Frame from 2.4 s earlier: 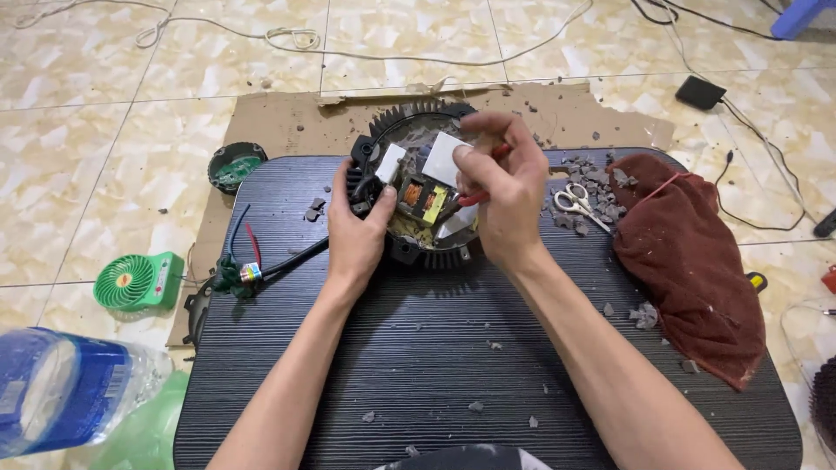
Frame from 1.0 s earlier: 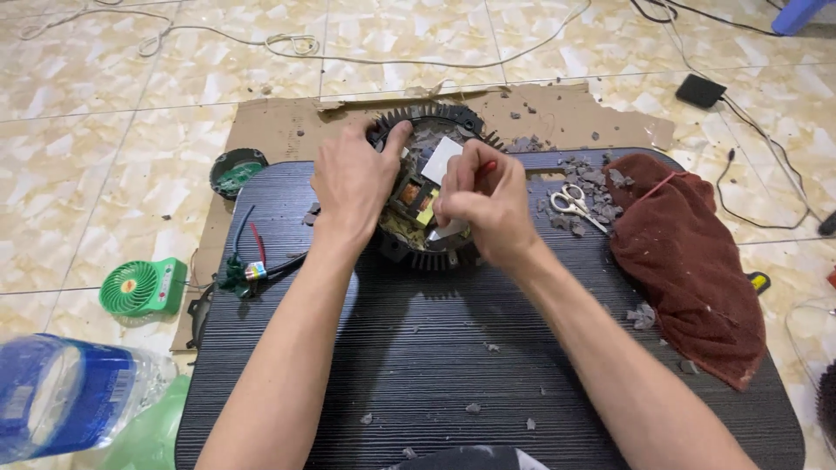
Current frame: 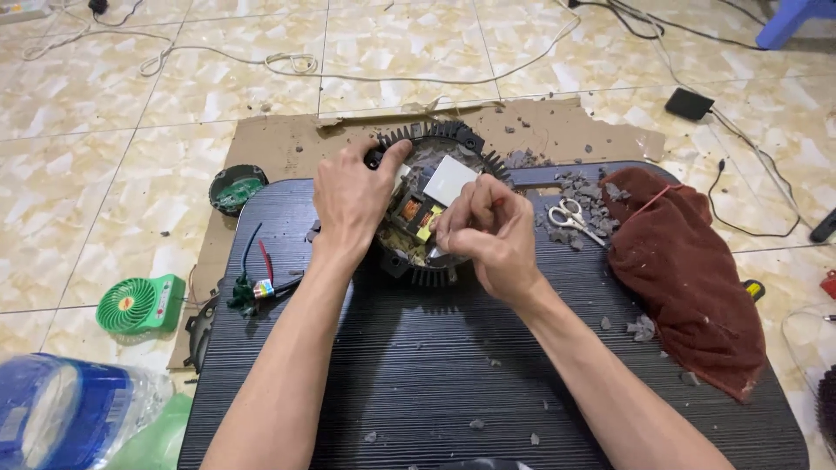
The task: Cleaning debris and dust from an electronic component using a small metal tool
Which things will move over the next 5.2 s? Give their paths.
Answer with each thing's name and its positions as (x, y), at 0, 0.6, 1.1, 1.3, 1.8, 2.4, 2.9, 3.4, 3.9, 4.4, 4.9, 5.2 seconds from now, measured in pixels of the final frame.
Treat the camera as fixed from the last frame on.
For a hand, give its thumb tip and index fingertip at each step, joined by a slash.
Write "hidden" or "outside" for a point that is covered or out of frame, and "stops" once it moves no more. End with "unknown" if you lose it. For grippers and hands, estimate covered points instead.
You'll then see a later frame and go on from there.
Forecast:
round black finned housing with circuit board: (431, 202) (434, 204) (434, 204) (432, 202) (429, 199) (429, 203) (424, 199) (419, 188) stops
red-handled cutting pliers: hidden hidden (489, 200) (499, 198) (484, 204) (494, 221) (509, 233) (476, 245) hidden hidden hidden hidden
left hand: (409, 139)/(377, 146) (410, 139)/(381, 148) (399, 159)/(383, 161) (386, 169)/(370, 168) (371, 197)/(351, 191) (399, 152)/(385, 175) (378, 164)/(377, 190) (364, 191)/(360, 208) (363, 191)/(351, 202) (373, 162)/(342, 171) (379, 145)/(349, 170) (373, 157)/(344, 183)
right hand: (442, 241)/(493, 232) (441, 252)/(496, 238) (436, 229)/(486, 229) (445, 221)/(495, 219) (442, 243)/(479, 234) (467, 255)/(478, 237) (512, 224)/(521, 210) (489, 224)/(490, 223) (427, 273)/(414, 276) (424, 284)/(413, 299) (399, 298)/(415, 312) (398, 298)/(410, 310)

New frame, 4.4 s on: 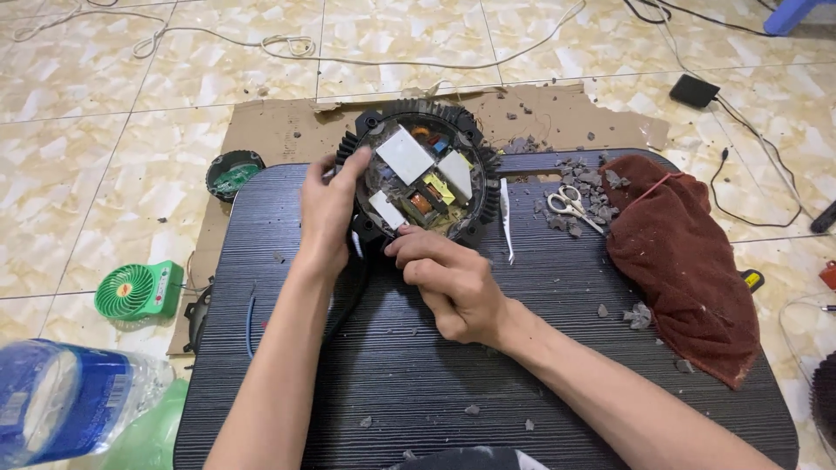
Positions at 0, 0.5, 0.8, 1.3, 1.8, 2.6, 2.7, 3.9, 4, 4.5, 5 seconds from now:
round black finned housing with circuit board: (418, 176) (420, 178) (422, 178) (419, 176) (412, 192) (414, 191) (413, 192) (404, 187) stops
red-handled cutting pliers: hidden hidden hidden hidden hidden hidden hidden (561, 201) (562, 203) (567, 213) (574, 226)
metal tweezers: (506, 219) (506, 219) (506, 219) (506, 219) (506, 219) (506, 219) (506, 219) (506, 219) (495, 216) (516, 179) (480, 170)
left hand: (370, 149)/(340, 158) (375, 131)/(347, 157) (370, 144)/(342, 171) (361, 154)/(356, 176) (362, 144)/(354, 163) (366, 176)/(353, 186) (372, 169)/(361, 181) (367, 159)/(362, 165) (367, 160)/(362, 164) (358, 163)/(352, 172) (356, 174)/(353, 172)
right hand: (419, 272)/(408, 287) (394, 285)/(411, 300) (393, 284)/(406, 297) (381, 295)/(395, 300) (489, 213)/(509, 200) (514, 204)/(537, 182) (512, 206)/(538, 179) (517, 206)/(530, 185) (509, 208)/(525, 202) (528, 199)/(535, 204) (466, 186)/(486, 172)

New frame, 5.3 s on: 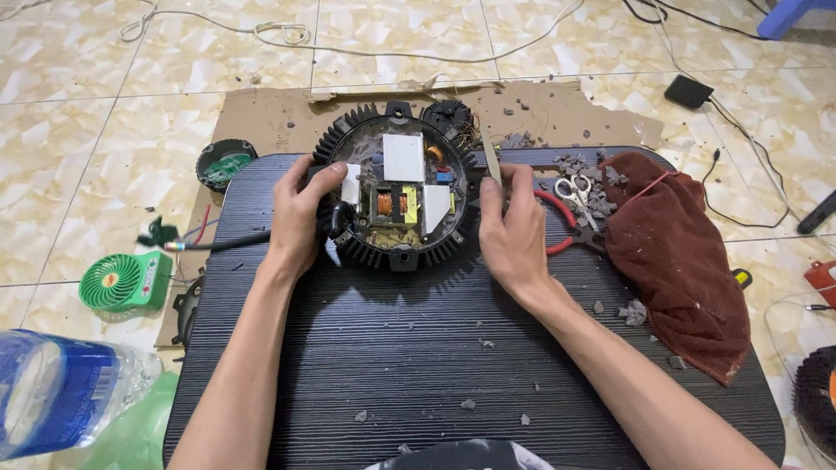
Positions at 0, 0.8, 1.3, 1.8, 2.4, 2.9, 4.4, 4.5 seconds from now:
metal tweezers: (494, 170) (506, 189) (507, 206) (492, 188) (499, 191) (499, 199) (507, 174) (502, 179)
left hand: (355, 167)/(351, 163) (337, 176)/(335, 178) (364, 179)/(346, 179) (372, 188)/(349, 176) stops
right hand: (491, 182)/(490, 175) (489, 180)/(496, 177) (489, 193)/(495, 194) (470, 185)/(479, 186) (485, 175)/(471, 197) (475, 189)/(464, 209) (503, 150)/(473, 193) (490, 158)/(468, 192)

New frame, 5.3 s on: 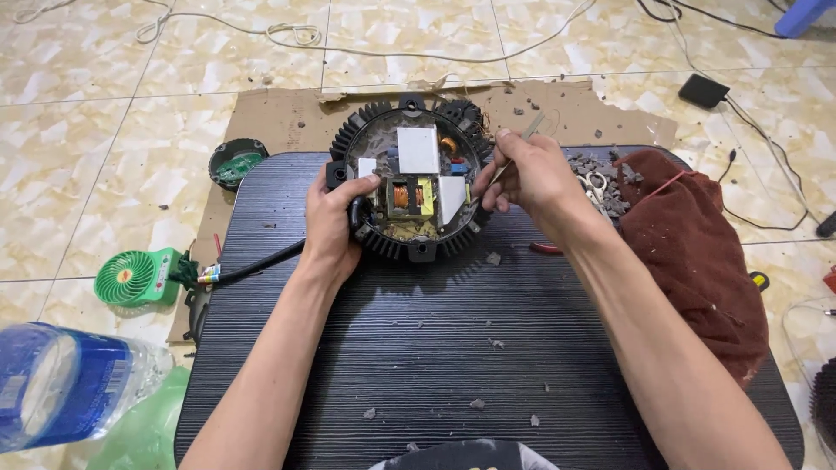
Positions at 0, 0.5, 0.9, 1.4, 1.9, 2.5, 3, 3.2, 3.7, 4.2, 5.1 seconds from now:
metal tweezers: (511, 154) (512, 162) (521, 179) (504, 203) (500, 202) (496, 206) (497, 200) (495, 200) (497, 205) (491, 205) (566, 202)
left hand: (381, 181)/(362, 171) (382, 172)/(364, 169) (408, 176)/(328, 178) (398, 181)/(347, 180) (391, 168)/(355, 165) (379, 166)/(356, 165) (375, 168)/(356, 168) (375, 168)/(359, 170) (374, 167)/(358, 168) (379, 167)/(359, 169) (378, 165)/(335, 168)
right hand: (504, 133)/(501, 161) (506, 138)/(500, 167) (516, 158)/(498, 198) (504, 174)/(479, 203) (492, 183)/(483, 201) (485, 176)/(478, 206) (485, 166)/(476, 204) (480, 167)/(471, 205) (492, 174)/(480, 206) (475, 174)/(464, 211) (571, 167)/(540, 181)

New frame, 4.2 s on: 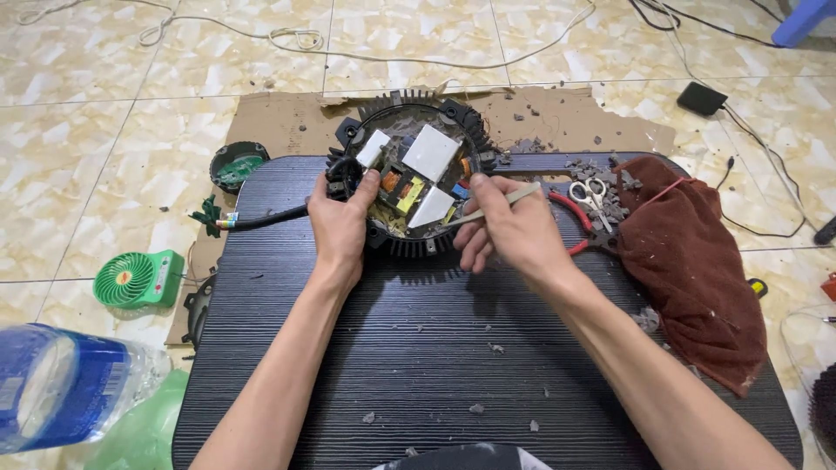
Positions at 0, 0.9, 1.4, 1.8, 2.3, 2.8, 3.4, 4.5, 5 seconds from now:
metal tweezers: (492, 206) (567, 204) (507, 225) (550, 223) (537, 220) (489, 246) (492, 244) (491, 229) (496, 233)
left hand: (380, 169)/(361, 170) (380, 166)/(337, 169) (366, 167)/(341, 166) (370, 174)/(332, 168) (366, 178)/(332, 168) stops
right hand: (476, 175)/(465, 213) (572, 169)/(541, 183) (494, 197)/(478, 213) (536, 184)/(522, 195) (532, 188)/(516, 200) (452, 229)/(465, 241) (457, 221)/(464, 242) (460, 207)/(471, 237) (461, 215)/(469, 233)

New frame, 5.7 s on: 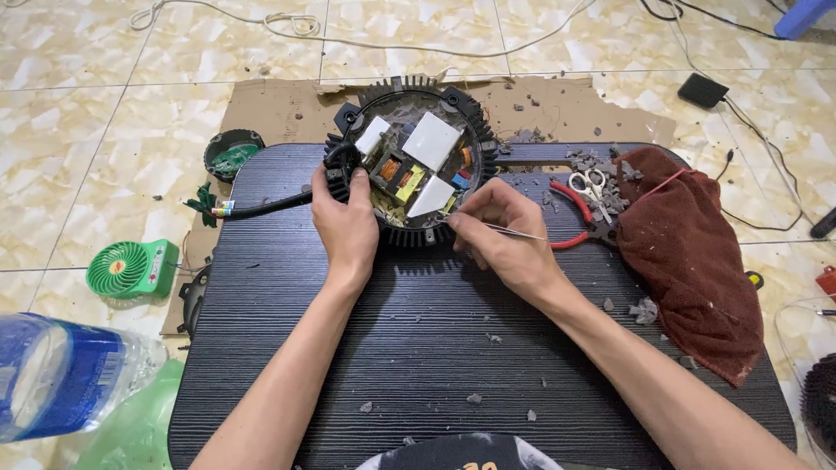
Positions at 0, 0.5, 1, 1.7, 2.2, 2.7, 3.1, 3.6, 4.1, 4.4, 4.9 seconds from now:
metal tweezers: (494, 227) (497, 197) (498, 210) (501, 204) (498, 200) (492, 190) (490, 182) (492, 182) (504, 192) (496, 204) (494, 188)
right hand: (454, 218)/(460, 215) (452, 208)/(456, 208) (461, 224)/(475, 206) (471, 206)/(481, 202) (466, 203)/(476, 203) (458, 198)/(471, 202) (459, 195)/(470, 199) (454, 192)/(476, 206) (460, 199)/(478, 210) (457, 209)/(470, 212) (451, 198)/(473, 212)

